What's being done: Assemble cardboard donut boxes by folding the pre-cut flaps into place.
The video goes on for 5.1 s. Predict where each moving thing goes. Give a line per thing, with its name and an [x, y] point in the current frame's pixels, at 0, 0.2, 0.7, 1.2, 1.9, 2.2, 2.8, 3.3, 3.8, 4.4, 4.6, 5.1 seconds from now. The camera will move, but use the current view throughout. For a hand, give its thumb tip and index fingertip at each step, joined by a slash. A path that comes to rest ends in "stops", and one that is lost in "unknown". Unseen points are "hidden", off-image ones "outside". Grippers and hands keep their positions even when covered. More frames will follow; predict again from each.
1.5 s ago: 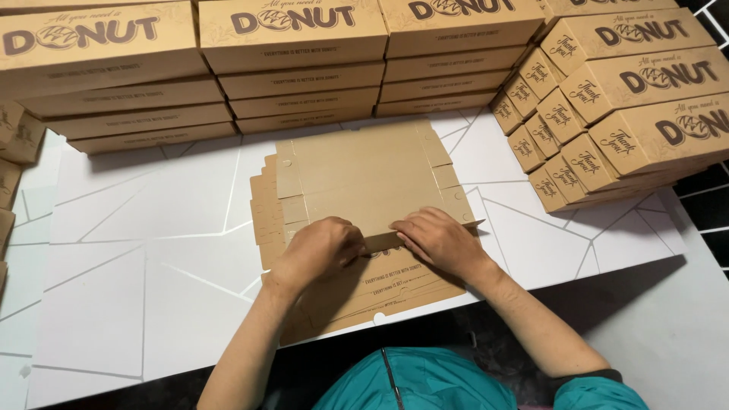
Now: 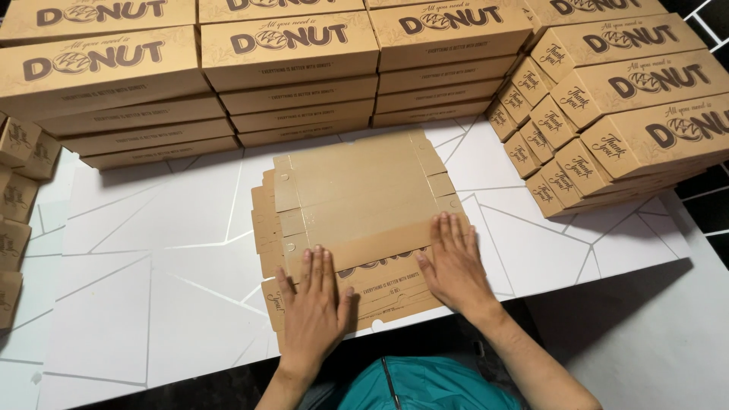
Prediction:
flat cardboard donut box blank: [364, 203] [366, 202] [363, 201] [366, 210] [371, 202] [368, 210] [363, 212] [367, 212] [367, 216] [365, 218] [361, 219] [355, 216]
left hand: [353, 289]/[329, 251] [376, 284]/[368, 247] [334, 281]/[319, 246] [342, 293]/[326, 262] [334, 170]/[328, 129] [342, 172]/[339, 156] [336, 177]/[340, 152] [302, 160]/[299, 154] [303, 170]/[299, 161] [316, 233]/[315, 225] [335, 228]/[327, 217] [310, 215]/[302, 191]
right hand: [416, 255]/[433, 217] [385, 278]/[383, 237] [441, 246]/[437, 224] [438, 276]/[442, 254] [397, 276]/[388, 253] [396, 279]/[390, 253] [353, 169]/[356, 146] [409, 141]/[408, 136] [409, 150]/[408, 135] [420, 204]/[424, 193] [385, 219]/[393, 193] [386, 189]/[396, 161]

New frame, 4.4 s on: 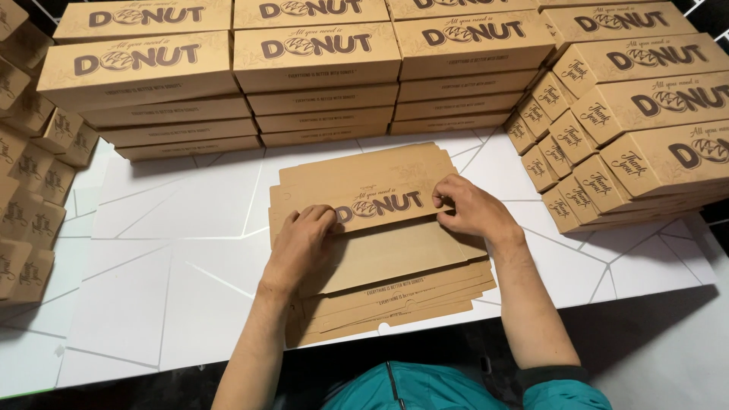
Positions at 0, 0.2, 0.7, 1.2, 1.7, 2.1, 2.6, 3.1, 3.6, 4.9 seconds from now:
flat cardboard donut box blank: [382, 228] [377, 229] [372, 225] [371, 226] [373, 228] [373, 218] [367, 202] [365, 208] [366, 206] [361, 212]
left hand: [332, 240]/[332, 232] [351, 236]/[344, 225] [328, 222]/[321, 197] [341, 226]/[343, 198] [347, 243]/[320, 201] [310, 188]/[299, 178] [362, 238]/[341, 216] [330, 258]/[335, 238] [341, 286]/[343, 258] [311, 239]/[309, 212]
right hand: [437, 217]/[442, 207] [401, 230]/[411, 204] [404, 200]/[415, 173] [386, 217]/[381, 189] [394, 211]/[402, 183] [395, 280]/[394, 248] [388, 253]/[387, 247] [379, 250]/[379, 237] [383, 263]/[382, 250] [403, 218]/[404, 189]

